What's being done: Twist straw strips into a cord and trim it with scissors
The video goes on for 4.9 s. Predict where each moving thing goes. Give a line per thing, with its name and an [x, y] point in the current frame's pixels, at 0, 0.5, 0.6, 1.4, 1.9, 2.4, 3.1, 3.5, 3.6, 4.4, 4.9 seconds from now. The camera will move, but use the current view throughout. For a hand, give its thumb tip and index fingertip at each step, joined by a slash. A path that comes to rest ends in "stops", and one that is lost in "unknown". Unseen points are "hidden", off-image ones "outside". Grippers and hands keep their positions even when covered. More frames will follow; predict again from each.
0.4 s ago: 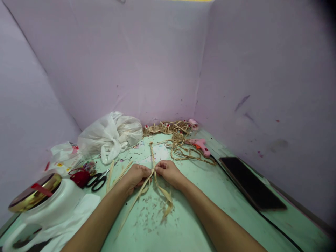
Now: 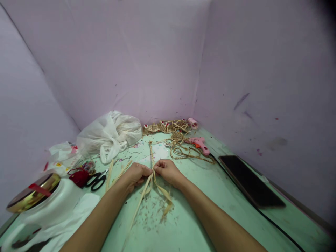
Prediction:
braided straw cord: [153, 169] [153, 168] [153, 168] [154, 168] [154, 168] [153, 168] [150, 169] [151, 168] [151, 168] [149, 163] [152, 169]
single straw strip: [139, 203] [175, 196] [175, 196] [172, 200] [175, 194] [176, 192] hidden hidden hidden hidden hidden
left hand: [153, 172]/[148, 176] [155, 171]/[150, 175] [156, 169]/[150, 173] [155, 172]/[152, 172] [154, 171]/[150, 173] [154, 172]/[149, 172] [151, 172]/[148, 173] [151, 172]/[151, 174] [151, 173]/[151, 175] [158, 186]/[159, 185] [151, 171]/[154, 173]
right hand: [154, 169]/[156, 171] [154, 169]/[156, 169] [154, 169]/[156, 169] [155, 169]/[157, 170] [156, 171]/[156, 171] [158, 172]/[159, 174] [154, 176]/[154, 181] [154, 169]/[154, 174] [153, 171]/[153, 176] [154, 172]/[155, 173] [154, 170]/[157, 173]

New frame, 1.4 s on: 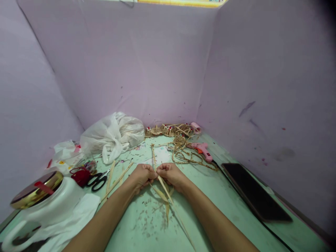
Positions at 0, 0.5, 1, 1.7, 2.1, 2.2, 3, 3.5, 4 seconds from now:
braided straw cord: [155, 172] [155, 171] [155, 171] [152, 173] [152, 172] [152, 172] [151, 166] [153, 173] [152, 172]
single straw strip: [173, 206] [177, 200] [178, 198] hidden hidden hidden hidden hidden hidden
left hand: [157, 175]/[153, 176] [156, 174]/[152, 177] [155, 175]/[150, 176] [153, 175]/[150, 176] [153, 176]/[152, 178] [153, 176]/[153, 179] [159, 190]/[160, 189] [153, 174]/[155, 177] [153, 179]/[149, 178]
right hand: [156, 172]/[158, 174] [157, 175]/[157, 175] [160, 176]/[160, 178] [156, 180]/[156, 185] [156, 173]/[155, 178] [155, 175]/[154, 179] [155, 176]/[157, 176] [156, 174]/[159, 177] [158, 177]/[158, 180]

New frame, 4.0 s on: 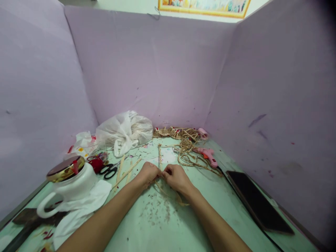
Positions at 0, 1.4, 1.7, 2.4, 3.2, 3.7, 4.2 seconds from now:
left hand: [160, 175]/[157, 173] [158, 178]/[158, 180] [163, 186]/[163, 186] [160, 177]/[157, 178] [158, 176]/[156, 177] [157, 181]/[157, 182] [161, 176]/[160, 181]

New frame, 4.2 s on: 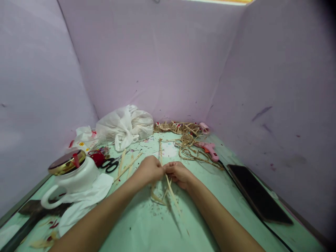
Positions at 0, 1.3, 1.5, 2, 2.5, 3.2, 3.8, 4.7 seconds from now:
left hand: [161, 170]/[160, 174] [161, 172]/[157, 173] [161, 172]/[157, 173] [159, 173]/[158, 174] [161, 177]/[160, 180] [161, 171]/[160, 174] [161, 175]/[158, 174] [159, 173]/[158, 173]

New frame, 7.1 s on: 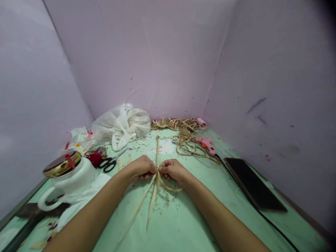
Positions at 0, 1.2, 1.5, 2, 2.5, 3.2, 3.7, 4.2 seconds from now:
single straw strip: [139, 205] [184, 201] [181, 200] [178, 206] [175, 205] [176, 205] [174, 205] hidden
right hand: [160, 171]/[160, 172] [161, 171]/[161, 171] [161, 173]/[162, 170] [166, 174]/[166, 177] [163, 177]/[161, 180] [162, 172]/[162, 173] [161, 173]/[161, 172] [161, 174]/[163, 174]

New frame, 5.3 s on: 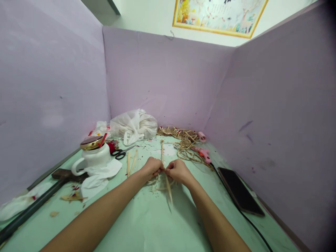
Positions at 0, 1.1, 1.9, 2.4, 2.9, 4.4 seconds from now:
left hand: [163, 170]/[161, 168] [159, 171]/[159, 171] [160, 173]/[155, 177] [164, 170]/[164, 173] [164, 170]/[161, 170] [162, 175]/[162, 178]

